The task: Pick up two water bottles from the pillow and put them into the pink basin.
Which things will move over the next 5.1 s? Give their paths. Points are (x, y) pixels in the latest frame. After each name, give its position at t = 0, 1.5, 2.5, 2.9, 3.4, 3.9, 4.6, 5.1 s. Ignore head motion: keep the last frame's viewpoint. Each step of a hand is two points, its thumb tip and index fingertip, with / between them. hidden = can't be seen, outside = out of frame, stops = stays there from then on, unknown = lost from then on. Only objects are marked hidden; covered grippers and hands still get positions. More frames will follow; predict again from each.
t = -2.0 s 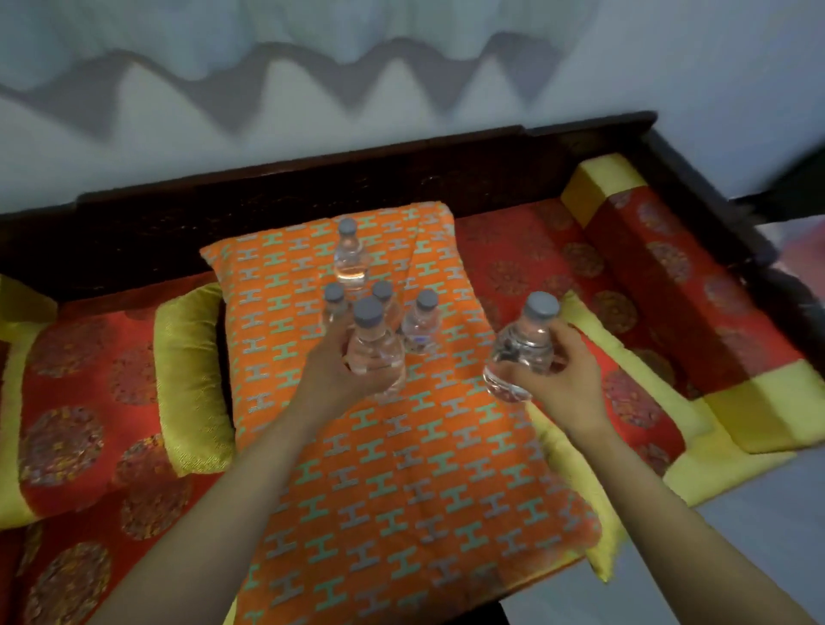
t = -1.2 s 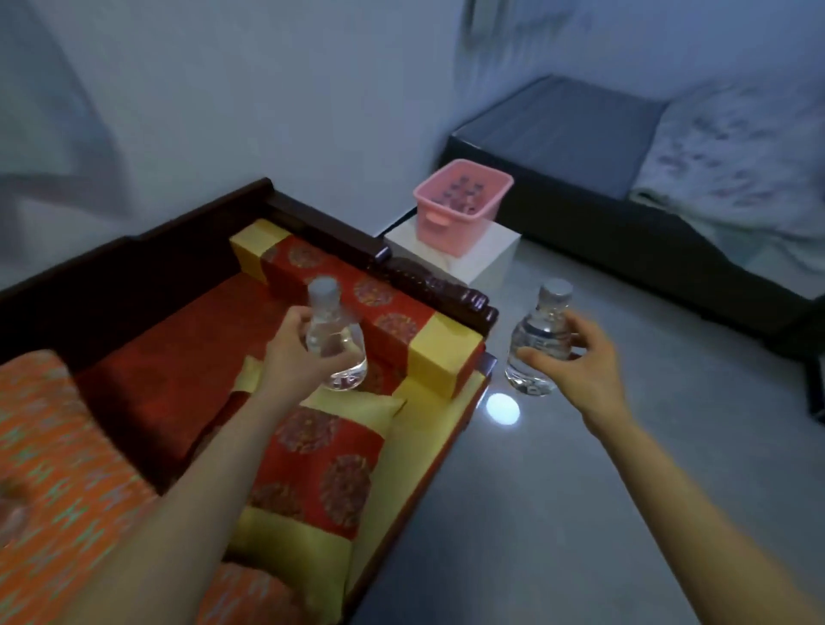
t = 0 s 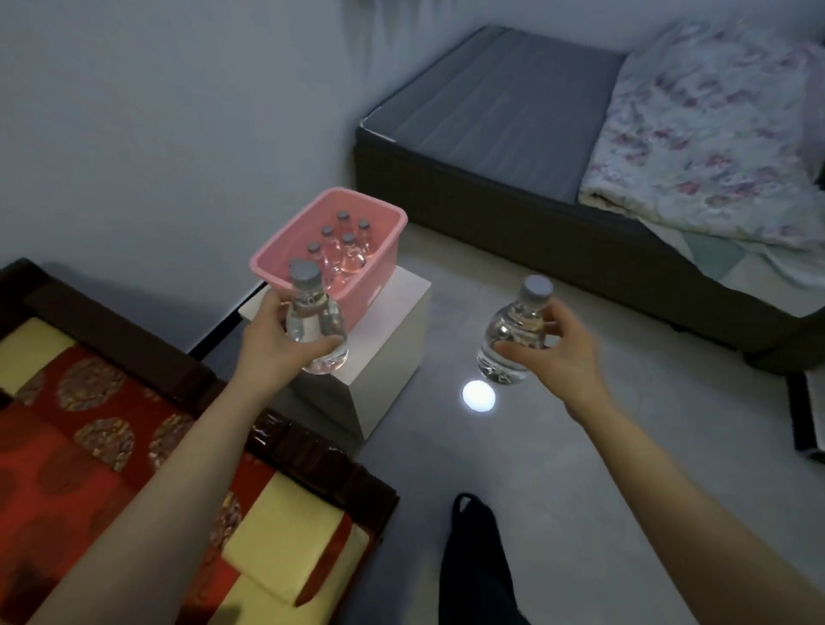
small clear water bottle with gray cap: (314, 322) (312, 268) (323, 294) (322, 285) (321, 285) (321, 285) hidden hidden
small clear water bottle with gray cap: (514, 334) (350, 220) (335, 270) (333, 267) (337, 267) (337, 267) hidden hidden
left hand: (342, 346)/(308, 301) (332, 258)/(296, 256) (328, 285)/(303, 281) (321, 272)/(315, 272) (318, 265)/(301, 257) (218, 153)/(173, 141) outside unknown
right hand: (498, 350)/(522, 311) (343, 223)/(342, 208) (339, 263)/(321, 258) (338, 251)/(324, 253) (328, 232)/(320, 231) (249, 125)/(230, 114) (49, 407)/outside outside

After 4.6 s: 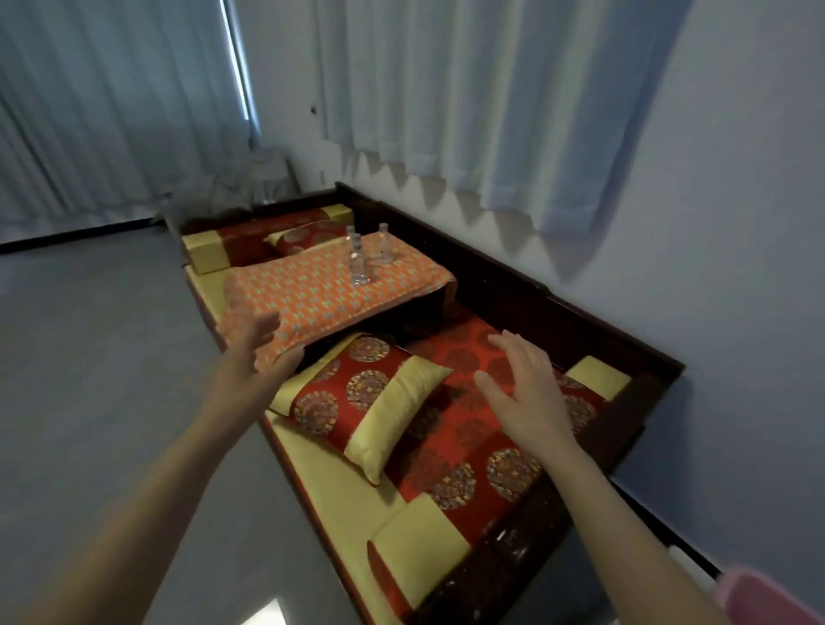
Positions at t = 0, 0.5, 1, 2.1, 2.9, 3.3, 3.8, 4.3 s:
small clear water bottle with gray cap: (352, 242) (352, 242) (352, 242) (352, 242) (352, 242) (340, 238) (320, 213) (317, 215)
small clear water bottle with gray cap: (361, 269) (361, 269) (361, 269) (361, 269) (360, 271) (356, 270) (346, 251) (316, 261)
left hand: (305, 347)/(282, 313) (84, 365)/(55, 337) (88, 278)/(75, 264) (256, 213)/(261, 207) (333, 245)/(354, 231) (335, 238)/(344, 230) (314, 212)/(324, 206) (305, 217)/(313, 205)
right hand: (476, 370)/(488, 335) (291, 339)/(306, 311) (253, 268)/(264, 253) (310, 242)/(329, 235) (337, 257)/(360, 253) (339, 255)/(351, 252) (327, 233)/(343, 232) (298, 238)/(311, 235)

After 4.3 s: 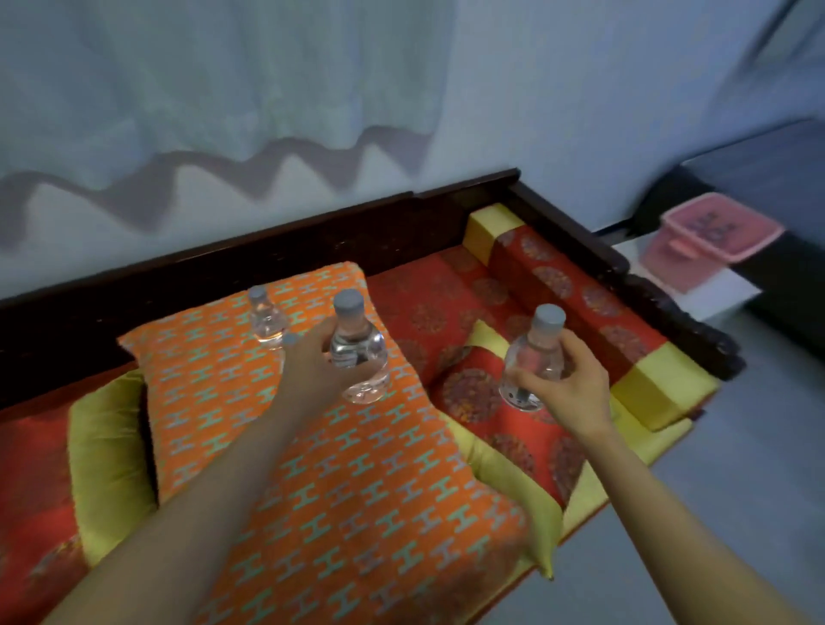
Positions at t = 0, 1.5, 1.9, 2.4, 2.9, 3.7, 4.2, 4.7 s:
small clear water bottle with gray cap: (357, 348) outside outside outside (800, 199) (766, 212) (753, 229) (752, 231)
small clear water bottle with gray cap: (534, 360) outside outside outside outside (761, 223) (752, 233) (754, 232)
left hand: (380, 368)/(365, 335) outside outside outside (809, 210)/(785, 193) (765, 230)/(760, 200) (758, 237)/(743, 231) (745, 241)/(748, 237)
right hand: (508, 371)/(531, 337) outside outside outside outside (764, 234)/(745, 224) (753, 238)/(749, 238) (749, 235)/(743, 236)

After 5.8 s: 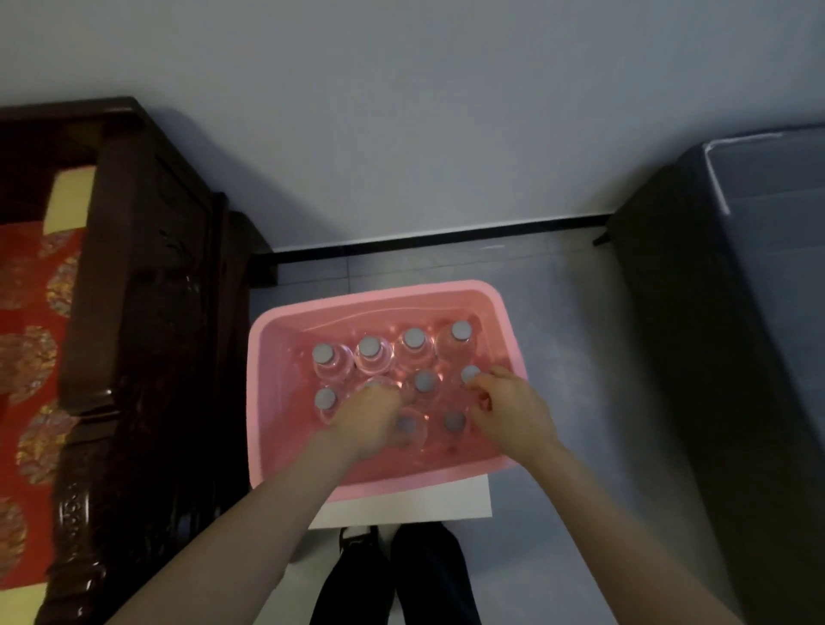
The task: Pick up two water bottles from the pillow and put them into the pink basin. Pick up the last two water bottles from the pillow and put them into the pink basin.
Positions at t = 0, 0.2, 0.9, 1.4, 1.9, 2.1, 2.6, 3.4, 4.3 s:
left hand: (409, 432)/(414, 400) (363, 358)/(353, 319) unknown
right hand: (478, 401)/(469, 392) (447, 345)/(452, 324) outside unknown

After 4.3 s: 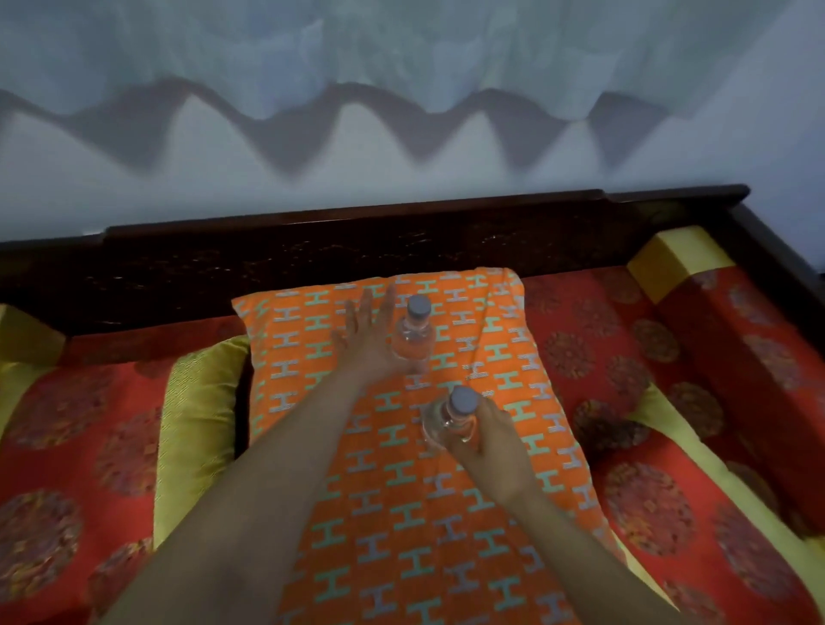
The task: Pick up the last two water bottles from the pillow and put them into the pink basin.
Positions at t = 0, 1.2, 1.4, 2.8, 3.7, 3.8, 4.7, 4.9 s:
small clear water bottle with gray cap: (412, 335) (516, 403) (718, 485) outside outside outside outside outside
small clear water bottle with gray cap: (451, 419) (788, 543) outside outside outside outside outside outside
left hand: (429, 370)/(391, 283) (574, 472)/(547, 390) outside/(798, 492) outside outside outside outside outside
right hand: (440, 429)/(454, 388) (796, 571)/outside outside outside outside outside outside outside

